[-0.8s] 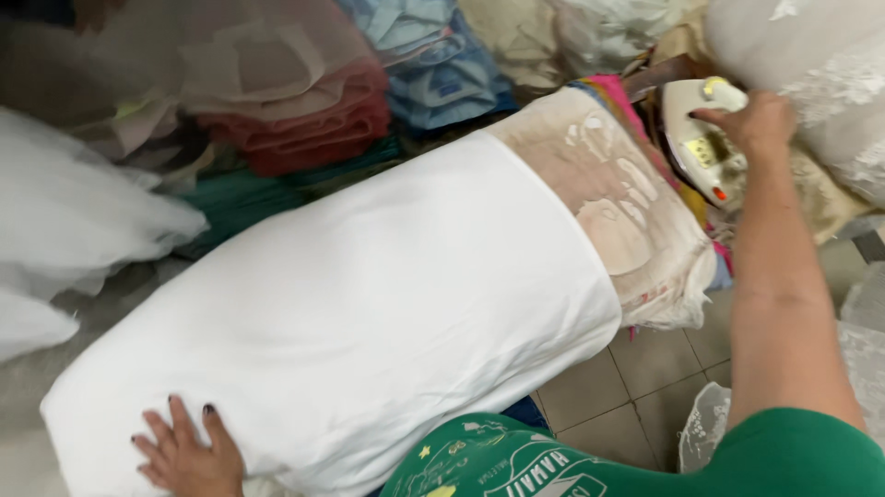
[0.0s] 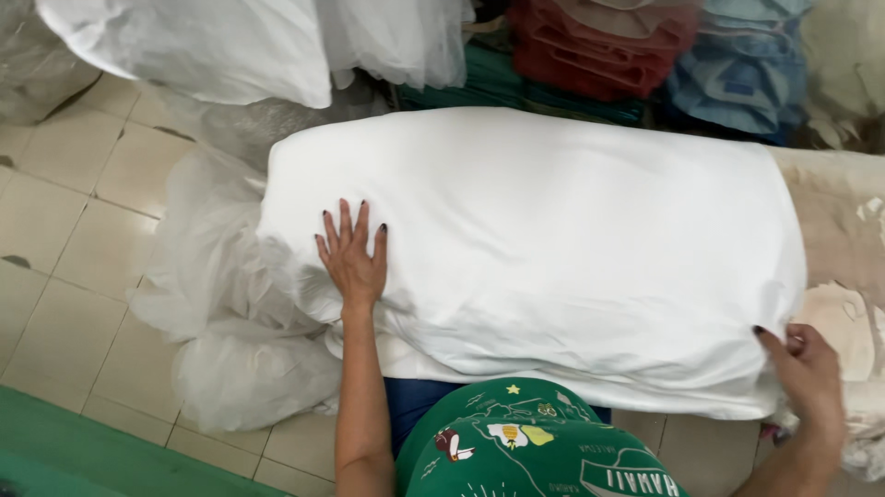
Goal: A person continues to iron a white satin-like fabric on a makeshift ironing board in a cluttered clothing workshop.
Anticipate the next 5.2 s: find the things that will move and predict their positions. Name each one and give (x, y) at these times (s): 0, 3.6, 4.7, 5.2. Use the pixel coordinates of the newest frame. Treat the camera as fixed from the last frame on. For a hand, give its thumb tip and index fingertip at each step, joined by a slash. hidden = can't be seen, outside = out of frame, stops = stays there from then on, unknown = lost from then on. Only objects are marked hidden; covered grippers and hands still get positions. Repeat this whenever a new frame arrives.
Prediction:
white satin dress with tulle: (498, 255) (546, 236) (533, 242) (529, 256)
left hand: (382, 238)/(365, 213) (342, 147)/(331, 136) (280, 157)/(258, 158) (301, 187)/(253, 170)
right hand: (761, 335)/(778, 337) (865, 380)/(851, 372) unknown

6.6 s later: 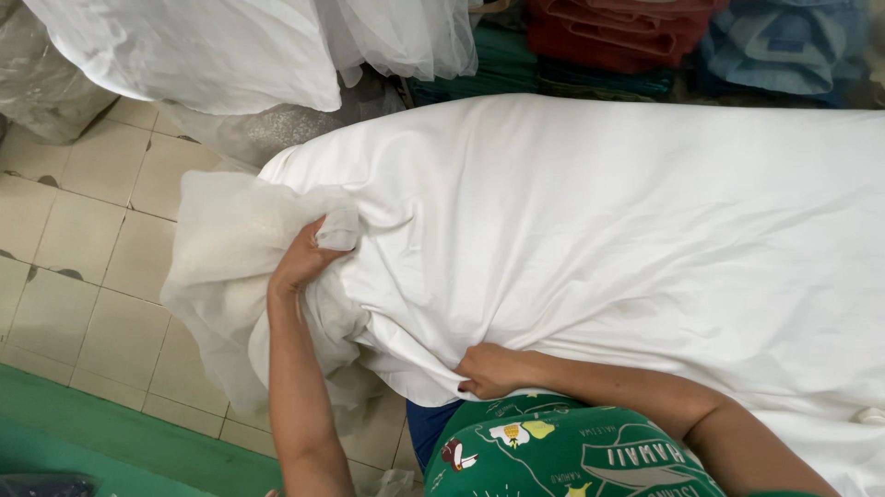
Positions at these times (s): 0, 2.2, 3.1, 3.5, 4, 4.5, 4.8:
cream electric iron: hidden hidden (739, 125) (659, 138) (524, 145) (420, 177) (378, 194)
white satin dress with tulle: (532, 255) (567, 249) (563, 245) (565, 246) (562, 255) (546, 263) (531, 287)
left hand: (358, 259)/(354, 223) (339, 224)/(331, 215) (340, 224)/(332, 210) (334, 222)/(329, 209) (284, 246)/(279, 214) (293, 245)/(282, 206) (302, 243)/(289, 203)

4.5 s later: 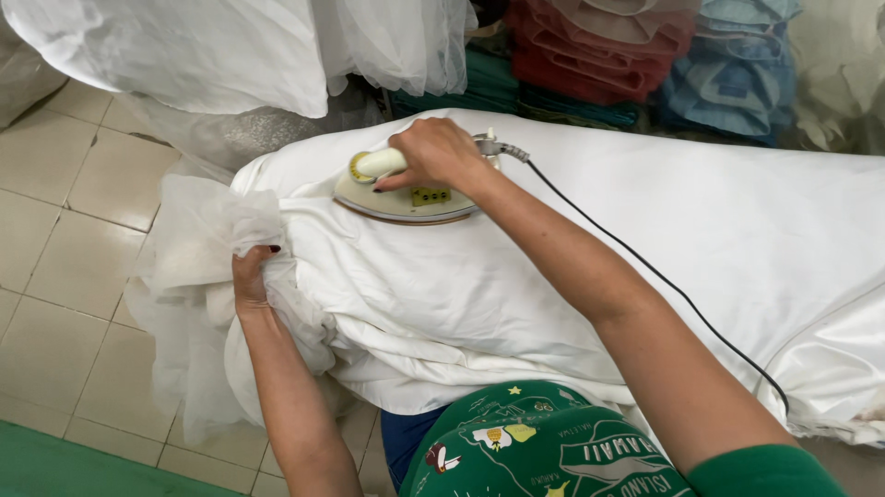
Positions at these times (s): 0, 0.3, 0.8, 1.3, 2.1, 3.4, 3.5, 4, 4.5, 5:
cream electric iron: (412, 186) (368, 202) (491, 171) (405, 193) (560, 242) (393, 240) (375, 239) (400, 226) (342, 212) (367, 200)
white satin dress with tulle: (526, 276) (510, 300) (525, 278) (518, 288) (529, 288) (519, 251) (523, 250) (526, 255) (514, 249) (520, 248)
left hand: (272, 250)/(261, 210) (281, 248)/(269, 207) (287, 250)/(276, 210) (283, 251)/(269, 209) (277, 247)/(263, 205) (259, 262)/(253, 230) (266, 260)/(261, 232) (269, 261)/(265, 234) (278, 253)/(275, 228) (275, 254)/(271, 227)
right hand: (374, 201)/(400, 167) (324, 219)/(349, 186) (456, 173)/(493, 150) (370, 204)/(398, 172) (539, 260)/(563, 230) (353, 258)/(382, 229) (331, 257)/(361, 227) (354, 231)/(389, 207) (285, 229)/(319, 199) (326, 208)/(361, 184)

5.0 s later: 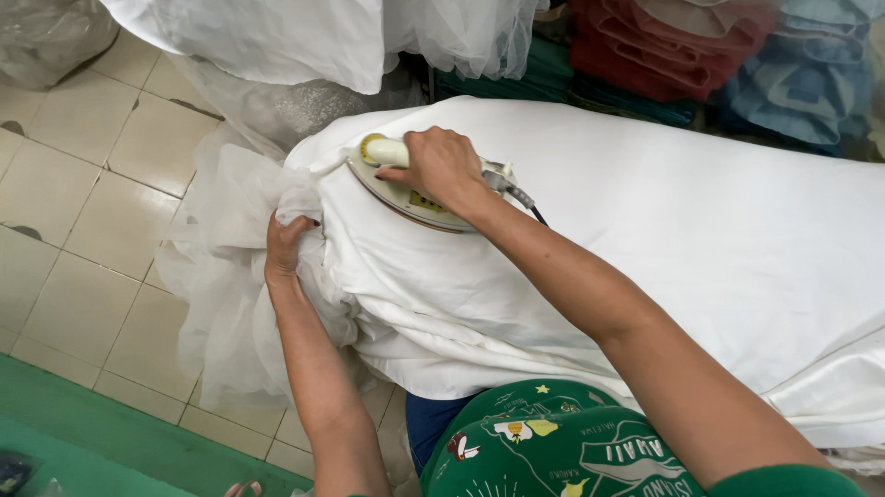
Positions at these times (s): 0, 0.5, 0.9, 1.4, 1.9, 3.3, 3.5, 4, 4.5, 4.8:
cream electric iron: (422, 179) (427, 172) (405, 183) (389, 223) (416, 229) (574, 313) (542, 274) (504, 208) (726, 320) (851, 218)
white satin dress with tulle: (567, 242) (537, 272) (523, 289) (550, 248) (550, 245) (570, 248) (572, 237) (545, 277) (557, 245) (559, 244)
left hand: (320, 228)/(317, 201) (320, 228)/(313, 194) (309, 225)/(303, 193) (288, 225)/(281, 198) (279, 234)/(274, 193) (331, 213)/(314, 188) (332, 216)/(312, 190) (333, 221)/(290, 197) (317, 224)/(299, 200) (323, 222)/(304, 202)
right hand: (382, 185)/(416, 163) (380, 178)/(414, 154) (362, 195)/(393, 165) (339, 239)/(373, 212) (371, 250)/(397, 223) (547, 341)/(569, 309) (507, 299)/(532, 273) (466, 217)/(491, 188) (705, 315)/(737, 313) (835, 185)/(884, 217)

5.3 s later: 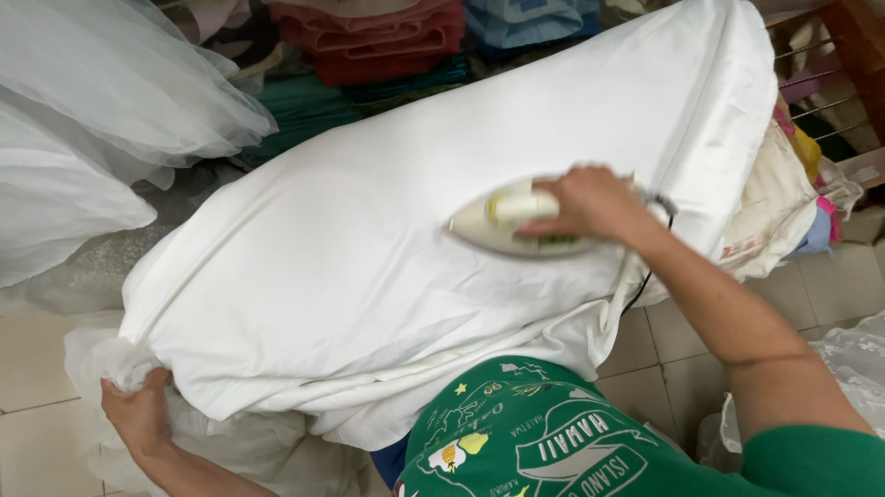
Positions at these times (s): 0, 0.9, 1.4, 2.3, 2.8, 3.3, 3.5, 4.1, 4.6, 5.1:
cream electric iron: (536, 217) (412, 189) (415, 256) (481, 273) (515, 98) (493, 285) (475, 247) (397, 225) (550, 257) (679, 141)
white satin dress with tulle: (408, 248) (420, 255) (414, 208) (368, 243) (348, 258) (365, 255) (369, 253) (377, 281) (375, 244) (381, 247)
right hand: (517, 241)/(536, 209) (389, 216)/(403, 170) (388, 287)/(413, 249) (453, 302)/(476, 256) (478, 84)/(535, 78) (481, 333)/(506, 292) (453, 274)/(485, 242) (372, 259)/(391, 222) (554, 290)/(571, 241) (671, 122)/(702, 122)

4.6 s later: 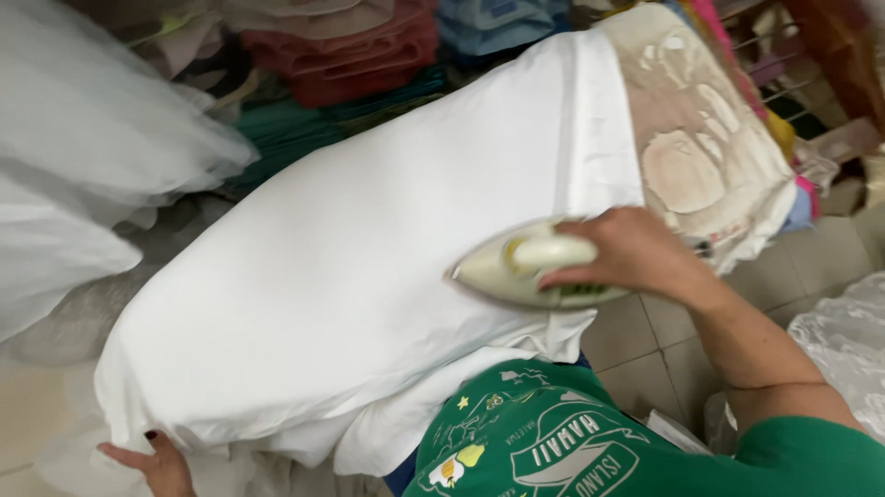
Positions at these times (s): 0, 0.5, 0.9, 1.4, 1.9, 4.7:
cream electric iron: (542, 265) (651, 141) (602, 117) (628, 272) (570, 124) (813, 72)
white satin dress with tulle: (366, 262) (373, 266) (380, 270) (372, 257) (381, 261) (441, 239)
right hand: (549, 298)/(561, 247) (645, 123)/(675, 120) (592, 97)/(627, 84) (628, 271)/(669, 255) (548, 113)/(599, 113) (689, 278)/(691, 276)

